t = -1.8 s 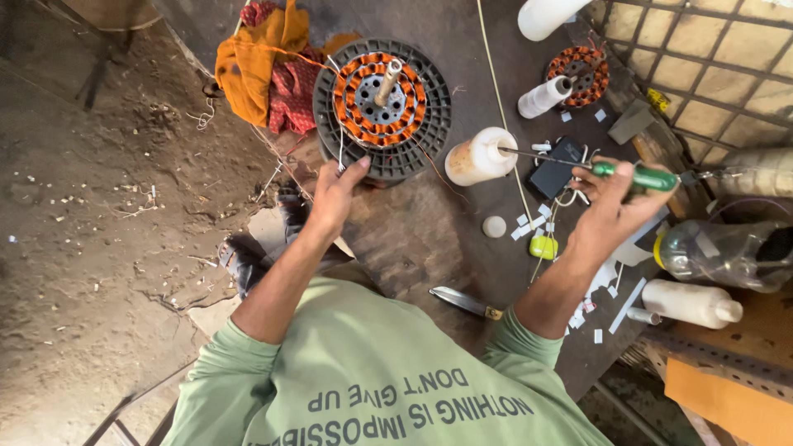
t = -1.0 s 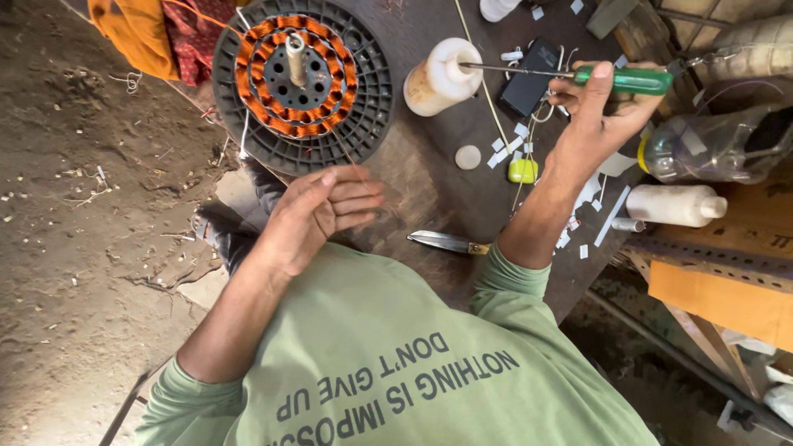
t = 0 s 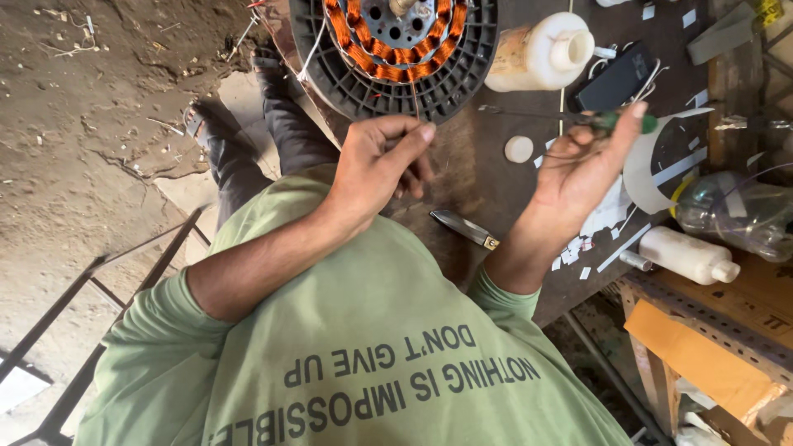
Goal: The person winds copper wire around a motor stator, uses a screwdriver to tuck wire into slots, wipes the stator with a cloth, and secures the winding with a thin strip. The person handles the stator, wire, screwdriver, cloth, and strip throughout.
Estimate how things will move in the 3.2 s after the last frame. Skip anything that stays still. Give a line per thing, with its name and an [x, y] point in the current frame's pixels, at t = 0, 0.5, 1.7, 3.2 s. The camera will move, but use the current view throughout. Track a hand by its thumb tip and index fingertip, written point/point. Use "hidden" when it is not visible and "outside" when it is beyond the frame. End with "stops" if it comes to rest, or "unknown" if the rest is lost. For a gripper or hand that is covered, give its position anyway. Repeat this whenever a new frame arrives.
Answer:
green-handled screwdriver: [582, 119] [537, 103] [544, 116] [546, 88]
left hand: [429, 129]/[436, 147] [431, 148]/[432, 159] stops
right hand: [645, 114]/[620, 111] [598, 86]/[573, 96] [601, 97]/[585, 107] [600, 68]/[580, 75]

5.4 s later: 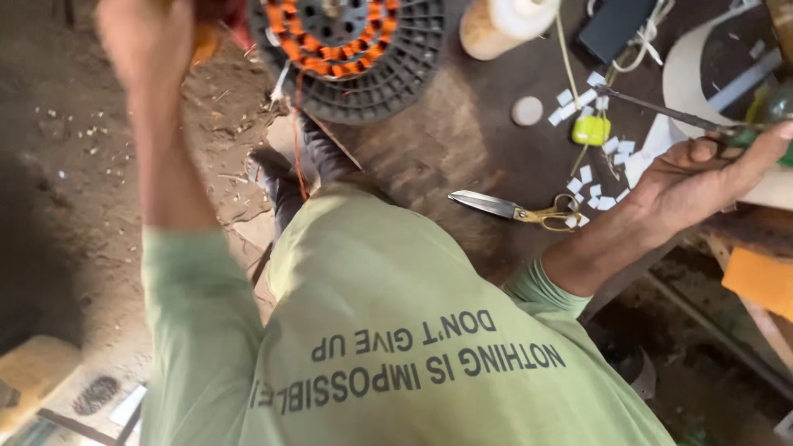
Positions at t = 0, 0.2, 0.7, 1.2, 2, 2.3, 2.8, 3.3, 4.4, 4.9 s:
green-handled screwdriver: [712, 126] [718, 143] [692, 148] [691, 146] [671, 132] [664, 128] [645, 123] [586, 105] [506, 91] [509, 106]
orange and red dotted cloth: [213, 31] [238, 138] [488, 82] [487, 70] [435, 117] [432, 126] [469, 129] stops
long twisted copper wire lead: [297, 136] [297, 136] [297, 136] [297, 136] [297, 136] [297, 136] [297, 136] [297, 136] [368, 151] [369, 149]
left hand: [162, 30]/[143, 14] [276, 176]/[272, 168] [456, 75]/[465, 40] [452, 77]/[466, 45] [425, 103]/[429, 85] [434, 134]/[436, 121] [420, 171]/[425, 142] unknown
right hand: [787, 144]/[749, 137] [787, 161]/[756, 149] [767, 160]/[739, 147] [760, 155]/[727, 151] [748, 134]/[715, 129] [743, 133]/[710, 130] [722, 115]/[691, 114] [667, 83]/[636, 82] [554, 65]/[539, 70] [557, 79]/[542, 87]

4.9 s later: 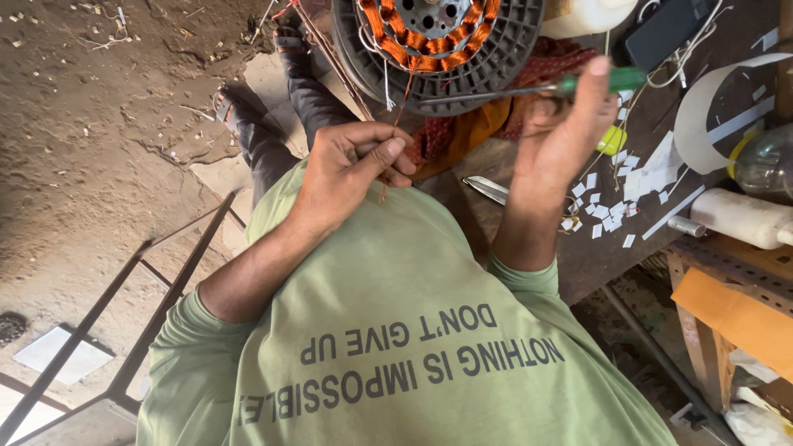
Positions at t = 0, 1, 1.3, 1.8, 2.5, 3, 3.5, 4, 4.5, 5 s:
green-handled screwdriver: [545, 88] [542, 92] [540, 101] [537, 96] [538, 98] [533, 108] [533, 122] [515, 119] [540, 120] [526, 122]
long twisted copper wire lead: [401, 109] [404, 104] [403, 104] [404, 103] [404, 99] [405, 95] stops
right hand: [605, 67]/[584, 74] [606, 78]/[589, 83] [600, 89]/[583, 92] [596, 87]/[580, 89] [597, 86]/[580, 91] [592, 94]/[573, 101] [594, 109]/[574, 118] [572, 106]/[552, 112] [592, 115]/[588, 110] [570, 120]/[571, 113]

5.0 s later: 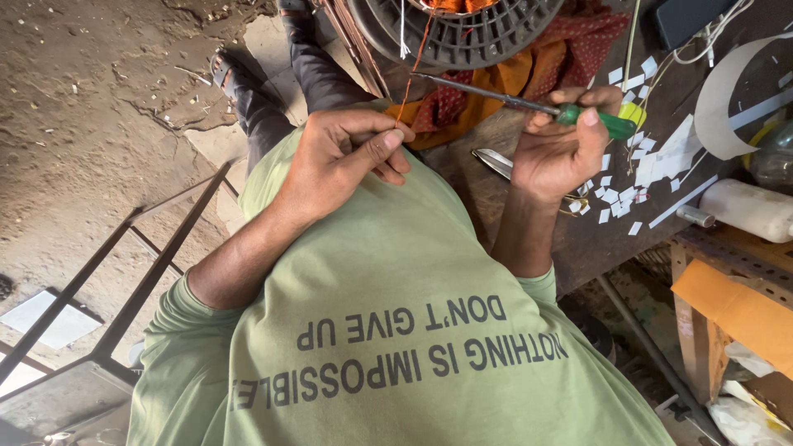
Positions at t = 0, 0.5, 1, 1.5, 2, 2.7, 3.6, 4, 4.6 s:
green-handled screwdriver: [543, 108] [537, 106] [552, 101] [536, 103] [543, 107] [542, 120] outside outside outside
left hand: [394, 133]/[409, 133] [394, 133]/[404, 133] [395, 132]/[406, 130] [394, 133]/[410, 129] [394, 132]/[408, 130] [400, 141]/[403, 148] [384, 143]/[391, 137] [385, 146]/[391, 141] [384, 146]/[393, 144]
right hand: [590, 109]/[592, 101] [589, 105]/[590, 97] [616, 104]/[603, 101] [603, 91]/[577, 103] [602, 101]/[583, 102] [608, 114]/[586, 117] outside outside outside

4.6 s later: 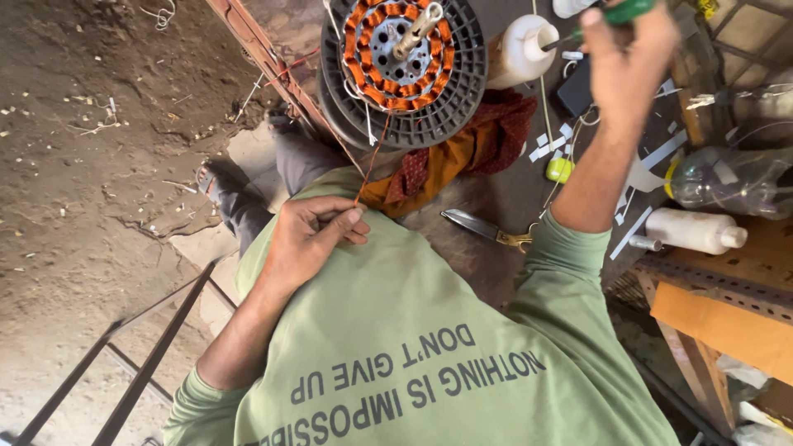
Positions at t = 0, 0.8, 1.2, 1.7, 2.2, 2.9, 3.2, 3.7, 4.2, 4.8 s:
green-handled screwdriver: [592, 24] [660, 95] [616, 110] [471, 171] [476, 162] [467, 170] [467, 166] [481, 164] stops
long twisted copper wire lead: [374, 156] [389, 146] [388, 138] [391, 136] [389, 142] stops
left hand: [355, 210]/[363, 208] [366, 208]/[372, 208] [371, 200]/[375, 200] [371, 192]/[380, 194] stops
right hand: [592, 8]/[606, 5] [692, 93]/[667, 92] [652, 113]/[629, 104] [519, 154]/[503, 159] [524, 148]/[509, 157] [511, 151]/[495, 162] [511, 150]/[495, 162] [528, 154]/[512, 165] stops

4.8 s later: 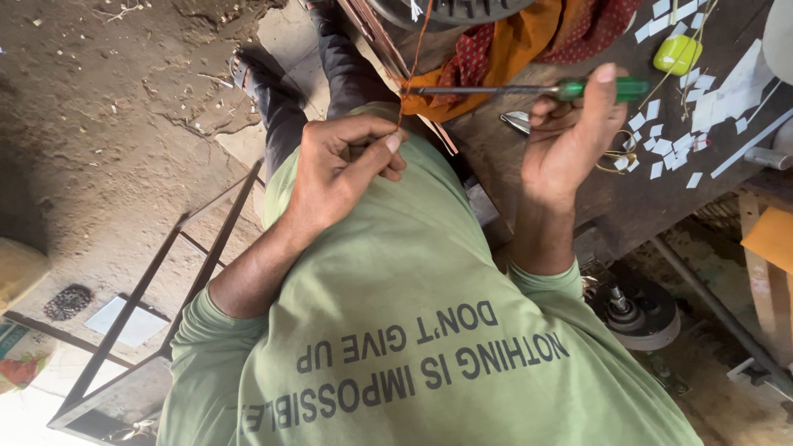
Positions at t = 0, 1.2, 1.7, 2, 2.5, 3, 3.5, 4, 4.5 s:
green-handled screwdriver: [543, 89] [526, 75] [546, 74] [544, 83] [534, 73] [556, 72] [538, 88] [567, 69] [548, 103]
right hand: [610, 76]/[593, 80] [597, 69]/[575, 64] [619, 71]/[591, 81] [610, 80]/[597, 75] [590, 69]/[594, 63] [604, 77]/[613, 65] [579, 95]/[589, 80] [606, 84]/[614, 73] [593, 116]/[601, 101]

